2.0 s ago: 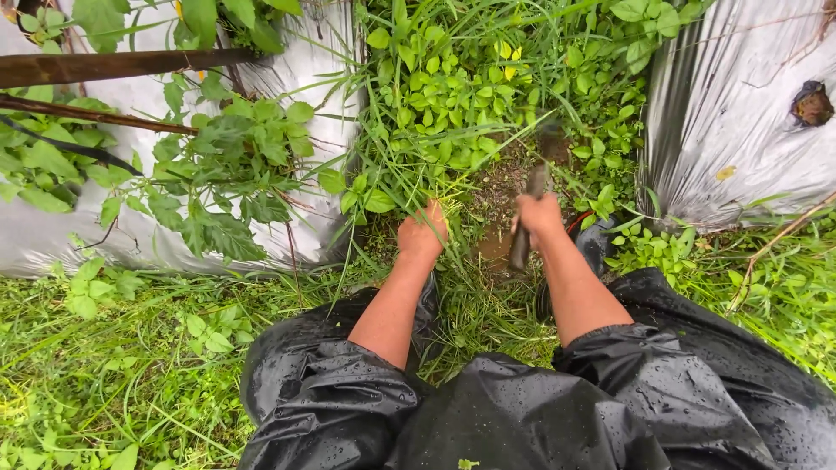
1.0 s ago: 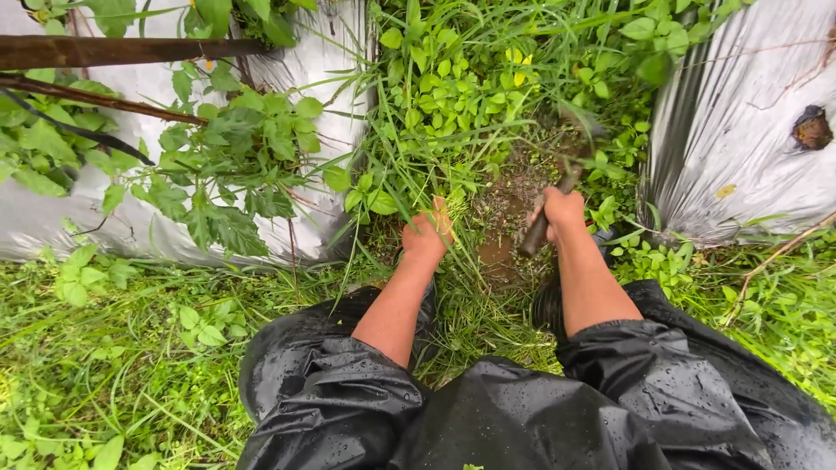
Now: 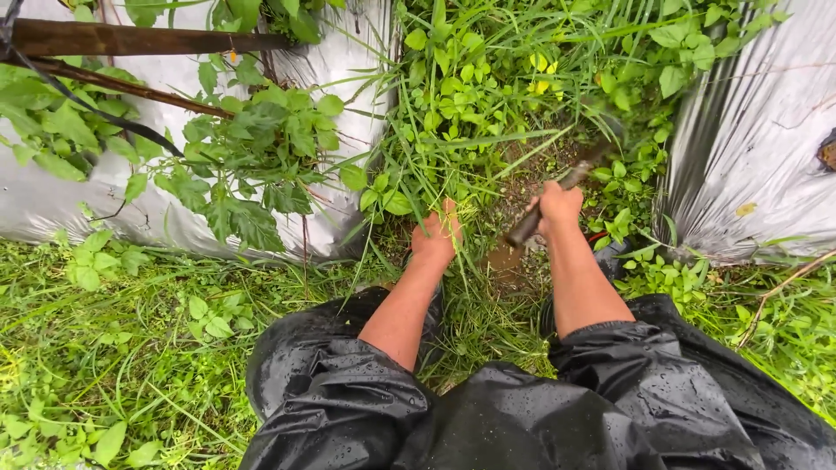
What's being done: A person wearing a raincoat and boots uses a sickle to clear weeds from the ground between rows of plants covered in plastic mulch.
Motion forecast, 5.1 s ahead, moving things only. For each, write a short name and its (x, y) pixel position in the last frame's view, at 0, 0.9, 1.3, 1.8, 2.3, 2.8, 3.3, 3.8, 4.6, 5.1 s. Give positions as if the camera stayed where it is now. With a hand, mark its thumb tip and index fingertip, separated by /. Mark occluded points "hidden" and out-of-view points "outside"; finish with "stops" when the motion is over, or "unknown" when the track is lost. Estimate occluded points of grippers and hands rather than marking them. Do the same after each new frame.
sickle with wooden handle: (573, 176) (548, 166) (513, 190) (537, 174) (556, 166) (568, 135) (553, 121) (548, 127) (500, 188) (489, 206)
bunch of grass and weeds: (439, 204) (438, 204) (437, 205) (439, 210) (439, 217) (436, 212) (429, 208) stops
left hand: (421, 220)/(430, 206) (424, 217)/(444, 212) (428, 218)/(447, 220) (435, 223)/(446, 235) (447, 229)/(458, 251) (449, 234)/(449, 246) (435, 235)/(432, 234) (443, 233)/(434, 214) (435, 236)/(425, 220) (437, 235)/(432, 214)
right hand: (544, 185)/(549, 187) (528, 182)/(533, 184) (510, 209)/(517, 208) (530, 196)/(536, 191) (547, 189)/(552, 183) (543, 166)/(555, 161) (524, 161)/(538, 158) (521, 153)/(536, 139) (504, 206)/(508, 197) (495, 227)/(500, 215)

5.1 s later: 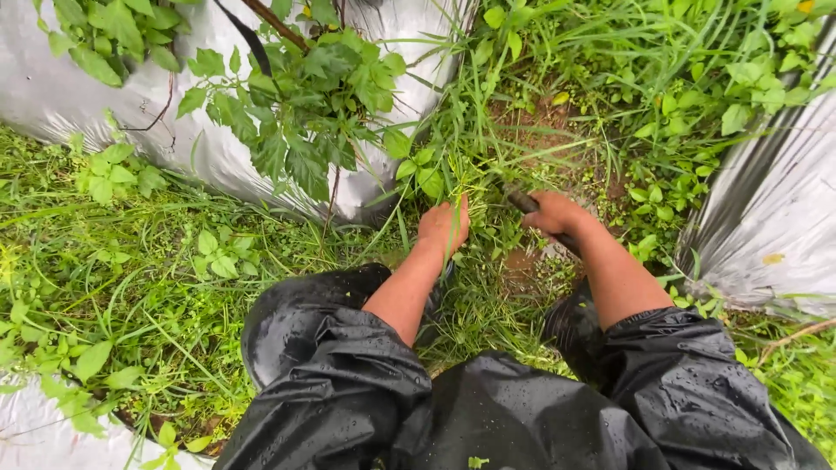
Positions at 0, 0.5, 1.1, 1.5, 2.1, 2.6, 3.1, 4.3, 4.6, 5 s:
sickle with wooden handle: (521, 202) (544, 236) (567, 197) (533, 238) (524, 217) (511, 208) (508, 214) (578, 138) (540, 169) (521, 181)
bunch of grass and weeds: (453, 191) (451, 235) (439, 224) (448, 221) (442, 219) (438, 214) (437, 213) (425, 194) (436, 195) (446, 189)
left hand: (461, 220)/(459, 198) (454, 266)/(453, 253) (441, 255)/(446, 242) (451, 252)/(455, 237) (446, 249)/(448, 226) (443, 246)/(441, 224) (446, 242)/(439, 226) (433, 223)/(422, 201) (451, 227)/(446, 212) (460, 228)/(454, 212)
right hand: (524, 224)/(529, 214) (532, 255)/(539, 265) (553, 225)/(562, 224) (559, 250)/(555, 240) (543, 235)/(541, 227) (528, 230)/(526, 221) (524, 236)/(522, 227) (549, 161)/(556, 165) (533, 187)/(541, 184) (529, 198)/(530, 188)

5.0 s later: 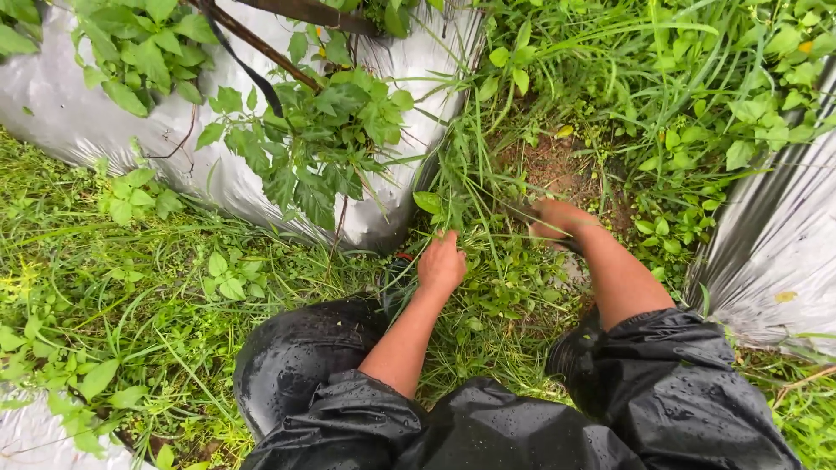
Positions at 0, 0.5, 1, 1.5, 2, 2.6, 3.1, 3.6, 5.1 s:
sickle with wooden handle: (525, 213) (520, 220) (517, 226) (511, 233) (515, 208) (552, 171) (548, 170) (575, 153) (530, 227)
bunch of grass and weeds: (449, 219) (449, 220) (450, 221) (448, 224) (449, 223) (452, 224) (451, 222) (454, 224) (474, 233)
right hand: (532, 229)/(534, 219) (536, 237)/(535, 219) (537, 237)/(537, 234) (524, 251)/(522, 242) (528, 234)/(528, 228) (555, 203)/(556, 197) (564, 199)/(567, 196) (578, 188)/(584, 179) (558, 249)/(549, 239)

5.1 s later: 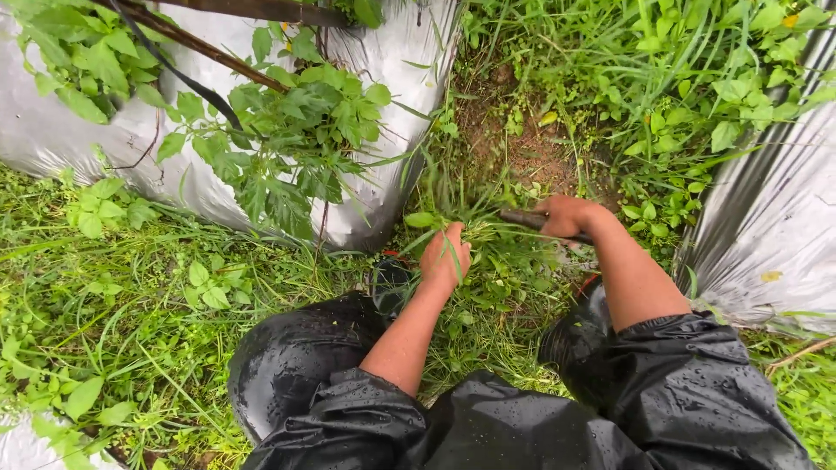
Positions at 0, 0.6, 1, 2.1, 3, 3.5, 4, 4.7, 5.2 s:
sickle with wooden handle: (521, 218) (527, 217) (517, 260) (538, 283) (539, 321) (530, 260) (544, 204) (538, 275) (535, 334)
bunch of grass and weeds: (464, 227) (479, 240) (479, 255) (490, 273) (489, 325) (486, 314) (482, 310) (483, 305) (482, 318)
left hand: (467, 246)/(462, 231) (467, 258)/(470, 247) (466, 262)/(467, 247) (473, 261)/(475, 238) (472, 304)/(480, 288) (458, 306)/(474, 281) (457, 299)/(471, 268) (454, 294)/(469, 266) (465, 294)/(480, 268)
right hand: (549, 240)/(541, 229) (545, 248)/(545, 239) (537, 276)/(533, 270) (543, 310)/(553, 289) (550, 344)/(555, 345) (539, 285)/(548, 282) (533, 241)/(538, 235) (552, 296)/(558, 295) (538, 365)/(549, 369)

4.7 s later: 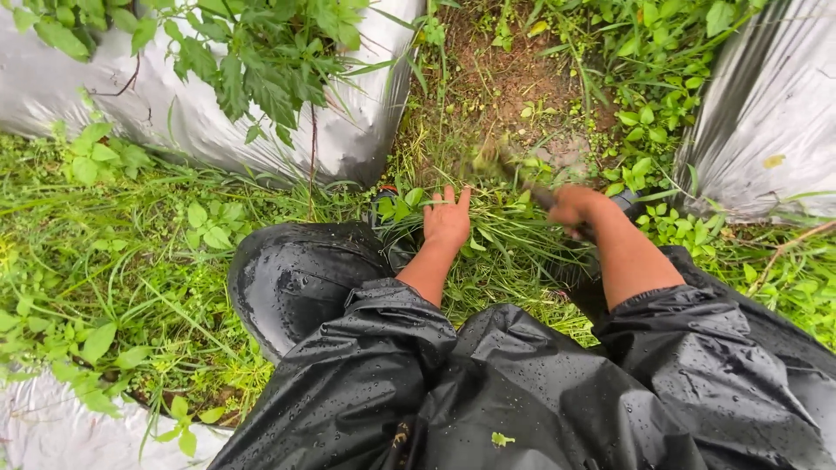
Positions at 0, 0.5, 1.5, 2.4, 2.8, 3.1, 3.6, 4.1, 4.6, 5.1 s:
sickle with wooden handle: (537, 193) (536, 240) (547, 249) (550, 263) (581, 247) (603, 235) (675, 217) outside outside outside
bunch of grass and weeds: (483, 228) (483, 243) (488, 240) (485, 240) (493, 245) (495, 254) (483, 269) (518, 293) (515, 268) (515, 268)
left hand: (453, 219)/(466, 191) (464, 219)/(478, 193) (480, 211)/(494, 194) (504, 228)/(520, 206) (495, 247)/(499, 227) (494, 270)/(501, 244) (500, 281)/(492, 268) (552, 272)/(512, 246) (572, 210)/(571, 204) (603, 180)/(621, 177)
right hand: (552, 211)/(558, 212) (539, 269)/(552, 274) (552, 277)/(554, 273) (544, 288)/(553, 295) (572, 279)/(583, 282) (585, 265)/(594, 276) (633, 290)/(643, 263) outside (831, 239)/(832, 248) (798, 188)/(791, 190)

